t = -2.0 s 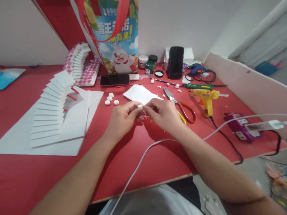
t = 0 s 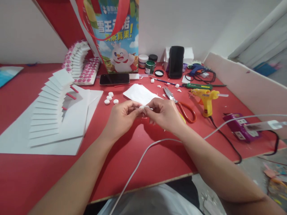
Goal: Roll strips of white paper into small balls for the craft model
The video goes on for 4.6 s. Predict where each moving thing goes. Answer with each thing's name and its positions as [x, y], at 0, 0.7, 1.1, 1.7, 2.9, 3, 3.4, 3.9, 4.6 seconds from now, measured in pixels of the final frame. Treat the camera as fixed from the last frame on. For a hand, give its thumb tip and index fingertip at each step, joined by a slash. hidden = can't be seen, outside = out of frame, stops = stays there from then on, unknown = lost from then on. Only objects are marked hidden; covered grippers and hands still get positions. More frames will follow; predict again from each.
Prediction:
small rolled white paper strip: [142, 107] [138, 104] [134, 108] [142, 108] [146, 106] [145, 105] [143, 106] [145, 107] [144, 110]
left hand: [148, 108]/[145, 109] [142, 103]/[141, 105] [141, 110]/[139, 112] [146, 108]/[146, 109] [140, 106]/[146, 103] [141, 104]/[145, 102] [143, 105]/[146, 104] [138, 106]/[147, 104] [140, 109]/[151, 103]
right hand: [145, 109]/[147, 113] [151, 94]/[148, 105] [151, 93]/[150, 103] [145, 109]/[145, 108] [146, 100]/[143, 113] [145, 99]/[144, 110] [143, 104]/[147, 110] [146, 101]/[141, 113] [142, 109]/[145, 114]

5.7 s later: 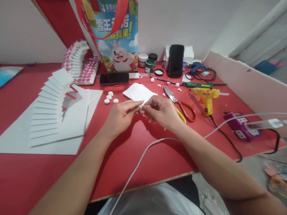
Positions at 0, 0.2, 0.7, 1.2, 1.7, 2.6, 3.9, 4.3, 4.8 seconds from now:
left hand: [142, 108]/[147, 103] [143, 106]/[145, 99] [143, 105]/[148, 100] [138, 106]/[149, 99] [140, 106]/[148, 99] [141, 107]/[148, 101] [146, 110]/[143, 110] [147, 110]/[146, 108] [142, 104]/[146, 103]
right hand: [144, 107]/[145, 111] [144, 106]/[146, 110] [144, 104]/[150, 105] [147, 101]/[142, 104] [142, 106]/[146, 106] [143, 107]/[146, 111] [144, 108]/[145, 112] [143, 107]/[147, 112] [146, 95]/[146, 107]

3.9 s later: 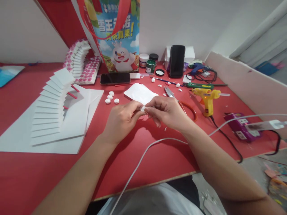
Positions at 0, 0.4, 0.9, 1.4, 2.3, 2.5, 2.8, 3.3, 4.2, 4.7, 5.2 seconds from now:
small rolled white paper strip: [143, 109] [143, 108] [144, 103] [143, 104] [142, 103] [142, 104] [142, 106] [141, 107] [141, 104] [143, 108] [141, 106]
left hand: [147, 110]/[144, 110] [148, 110]/[147, 108] [143, 104]/[147, 103] [143, 104]/[149, 104] [146, 103]/[147, 103] [147, 104]/[146, 102] [147, 107]/[145, 101] [148, 109]/[145, 104] [146, 105]/[145, 103] [148, 108]/[149, 107] [148, 108]/[145, 101]
right hand: [145, 108]/[146, 112] [144, 107]/[148, 112] [147, 95]/[147, 107] [147, 103]/[150, 107] [147, 106]/[149, 109] [148, 107]/[149, 110] [147, 109]/[148, 111] [147, 109]/[145, 112] [142, 106]/[146, 99] [145, 107]/[146, 107] [142, 107]/[145, 108]

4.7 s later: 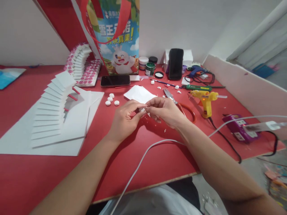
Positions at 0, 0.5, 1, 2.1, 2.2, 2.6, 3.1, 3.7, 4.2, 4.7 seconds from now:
small rolled white paper strip: [143, 110] [141, 108] [143, 109] [138, 105] stops
yellow hot glue gun: [205, 99] [205, 99] [205, 99] [212, 91] [208, 89] [172, 104] [165, 108] [165, 109] [167, 108] [169, 107]
left hand: [147, 110]/[149, 109] [147, 110]/[144, 103] [151, 113]/[145, 109] [142, 107]/[138, 105] [142, 106]/[138, 105] [142, 107]/[137, 104] [144, 107]/[138, 105] [143, 108]/[138, 105] stops
right hand: [144, 109]/[146, 108] [142, 109]/[145, 110] [147, 107]/[147, 111] [198, 97]/[198, 101] [194, 94]/[194, 97] [164, 108]/[164, 115] [156, 113]/[156, 116] [157, 114]/[151, 112] [158, 113]/[151, 108] [159, 112]/[161, 118]

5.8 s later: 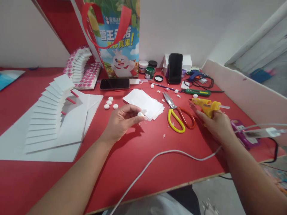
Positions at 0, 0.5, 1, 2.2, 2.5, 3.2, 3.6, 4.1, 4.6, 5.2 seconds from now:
small rolled white paper strip: [141, 114] [139, 113] [140, 114] [141, 115] [142, 116] [141, 119] [140, 118] [144, 127] [144, 123] [142, 120]
left hand: [146, 117]/[142, 114] [144, 115]/[140, 114] [144, 117]/[141, 114] [145, 117]/[142, 117] [145, 117]/[143, 118] [144, 118]/[142, 121] [142, 116]/[141, 120] [147, 124]/[143, 131] [147, 126]/[145, 123] [149, 124]/[144, 121]
right hand: [195, 110]/[206, 118] [202, 118]/[207, 114] [155, 116]/[144, 109] [153, 118]/[141, 116] [154, 119]/[141, 117] [154, 119]/[142, 119] [153, 121]/[139, 116] [153, 126]/[144, 127] [151, 113]/[156, 117] [142, 121]/[150, 128]

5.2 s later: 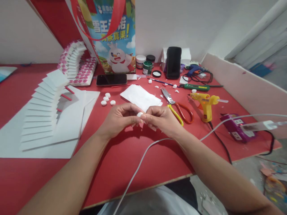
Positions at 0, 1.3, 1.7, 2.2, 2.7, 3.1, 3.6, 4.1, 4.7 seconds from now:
small rolled white paper strip: [140, 115] [142, 111] [144, 113] [141, 122] [150, 109] [144, 110] [137, 106] [142, 107] [143, 109]
left hand: [146, 119]/[142, 116] [141, 111]/[142, 105] [142, 115]/[146, 107] [148, 125]/[146, 100] [151, 122]/[150, 106] [142, 108]/[144, 106] [139, 102]/[138, 101] [141, 106]/[143, 100] [143, 107]/[146, 102]
right hand: [139, 115]/[148, 123] [152, 102]/[157, 111] [155, 100]/[157, 114] [139, 123]/[133, 121] [150, 106]/[150, 116] [147, 109]/[145, 107] [143, 109]/[147, 118] [138, 118]/[144, 120] [138, 113]/[147, 124]

